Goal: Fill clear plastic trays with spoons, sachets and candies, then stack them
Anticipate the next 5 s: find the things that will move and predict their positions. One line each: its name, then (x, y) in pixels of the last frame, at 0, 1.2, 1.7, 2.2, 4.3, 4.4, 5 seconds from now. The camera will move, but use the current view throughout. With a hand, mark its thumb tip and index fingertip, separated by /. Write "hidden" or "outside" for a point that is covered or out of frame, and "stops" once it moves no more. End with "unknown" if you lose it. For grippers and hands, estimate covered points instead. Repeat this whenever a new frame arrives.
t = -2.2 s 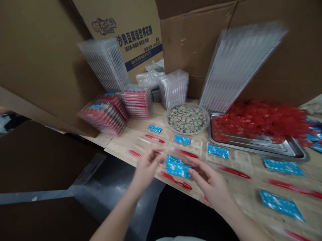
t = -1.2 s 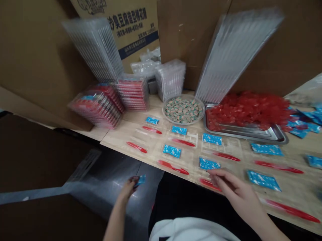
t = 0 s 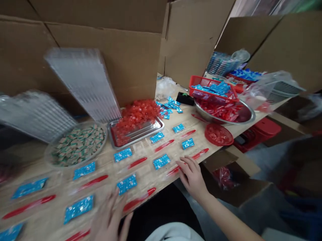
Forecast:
left hand: (120, 218)/(121, 198) (155, 183)/(158, 164) unknown
right hand: (181, 171)/(175, 163) (209, 113)/(206, 111) (187, 108)/(185, 109) (212, 116)/(213, 116) (81, 141)/(77, 141) (80, 142)/(74, 142) (84, 137)/(83, 136)

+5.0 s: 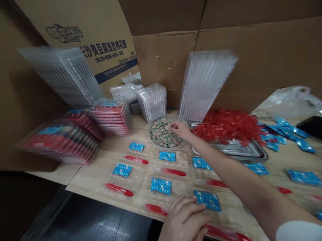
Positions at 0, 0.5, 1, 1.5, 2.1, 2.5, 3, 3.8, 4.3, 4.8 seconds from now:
small green and beige wrapped candy: (171, 127) (173, 133) (190, 160) (193, 158) (184, 160) (165, 151) (157, 144) (153, 163) (141, 152) (142, 152)
left hand: (204, 227)/(209, 219) (172, 179)/(174, 170) (184, 158)/(182, 156) (188, 159)/(186, 156) (184, 159)/(179, 154) (165, 152)/(162, 148) (159, 145)/(156, 143) (149, 158)/(148, 154) (140, 155)/(144, 152) (139, 154)/(143, 149)
right hand: (171, 128)/(169, 127) (175, 136)/(171, 133) (191, 160)/(186, 155) (193, 160)/(191, 159) (190, 156)/(191, 159) (174, 141)/(173, 142) (171, 134)/(170, 134) (154, 158)/(154, 156) (150, 148)/(149, 149) (152, 149)/(151, 149)

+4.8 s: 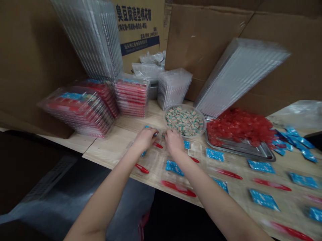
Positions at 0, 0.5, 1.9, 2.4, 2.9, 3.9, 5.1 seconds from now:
small green and beige wrapped candy: (160, 135) (165, 133) (169, 134) stops
left hand: (156, 137)/(159, 133) (163, 134)/(165, 134) (165, 134)/(167, 134) (165, 133)/(166, 133) (168, 127)/(170, 125) (191, 119)/(188, 119) (184, 121)/(183, 120)
right hand: (170, 134)/(167, 134) (171, 138)/(167, 138) (177, 136)/(174, 135) (187, 125)/(184, 124) (180, 119)/(178, 121) (190, 115)/(190, 118) (191, 123)/(187, 122)

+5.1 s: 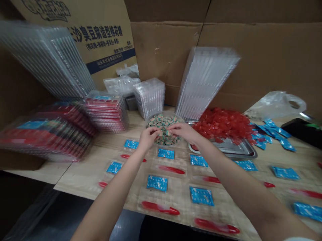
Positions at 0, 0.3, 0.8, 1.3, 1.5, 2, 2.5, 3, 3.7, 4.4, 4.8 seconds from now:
small green and beige wrapped candy: (165, 131) (165, 133) (154, 133) (170, 144) (177, 151) (177, 153) (176, 154) (178, 153) (178, 155) (177, 153) hidden
left hand: (161, 131)/(160, 130) (165, 131)/(163, 132) (155, 133)/(152, 131) (170, 145)/(168, 142) (177, 155)/(174, 151) (170, 165)/(173, 162) (173, 161)/(177, 155) (179, 158)/(177, 152) (177, 157)/(178, 153) (173, 156)/(176, 152) (173, 158)/(176, 154)
right hand: (168, 132)/(165, 131) (165, 130)/(162, 129) (171, 135)/(169, 137) (172, 145)/(173, 144) (181, 152)/(179, 149) (180, 155)/(178, 153) (180, 155)/(178, 154) (182, 155)/(181, 148) (181, 155)/(179, 153) (180, 154)/(181, 154) (182, 150)/(179, 151)

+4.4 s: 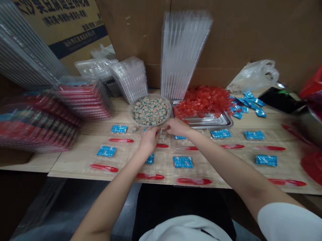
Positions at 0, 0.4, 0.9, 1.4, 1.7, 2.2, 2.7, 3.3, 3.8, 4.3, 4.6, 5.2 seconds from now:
left hand: (159, 134)/(161, 130) (159, 135)/(162, 132) (160, 134)/(163, 131) (157, 134)/(163, 131) (161, 134)/(166, 132) (137, 122)/(142, 118) (144, 113)/(145, 109) (147, 111)/(146, 113) (144, 109)/(142, 110) (138, 109)/(135, 110) (147, 110)/(145, 110) (147, 112)/(145, 111)
right hand: (166, 131)/(166, 131) (166, 127)/(164, 129) (169, 127)/(166, 129) (170, 128)/(167, 131) (168, 129)/(167, 134) (161, 117)/(157, 117) (154, 111)/(153, 112) (149, 114)/(152, 115) (150, 111)/(150, 114) (149, 112)/(148, 114) (148, 111)/(149, 114) (151, 106)/(150, 108)

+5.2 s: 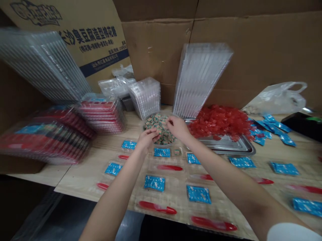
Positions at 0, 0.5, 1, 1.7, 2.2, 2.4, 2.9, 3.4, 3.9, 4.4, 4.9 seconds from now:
small green and beige wrapped candy: hidden (160, 127) (156, 127) (165, 148) (131, 167) (128, 171) stops
left hand: (161, 131)/(158, 130) (158, 127)/(155, 127) (157, 129)/(153, 128) (166, 147)/(164, 146) (110, 177)/(111, 173) (111, 181)/(114, 175) (112, 181)/(115, 175) (112, 181)/(115, 175) (113, 181)/(116, 176) (113, 181)/(117, 176) (121, 172)/(125, 169)
right hand: (164, 125)/(163, 127) (164, 127)/(163, 128) (169, 131)/(167, 132) (170, 150)/(168, 147) (134, 168)/(134, 166) (131, 170)/(131, 169) (130, 171)/(132, 173) (133, 169)/(133, 172) (132, 172)/(133, 174) (129, 170)/(130, 170) (166, 148)/(164, 149)

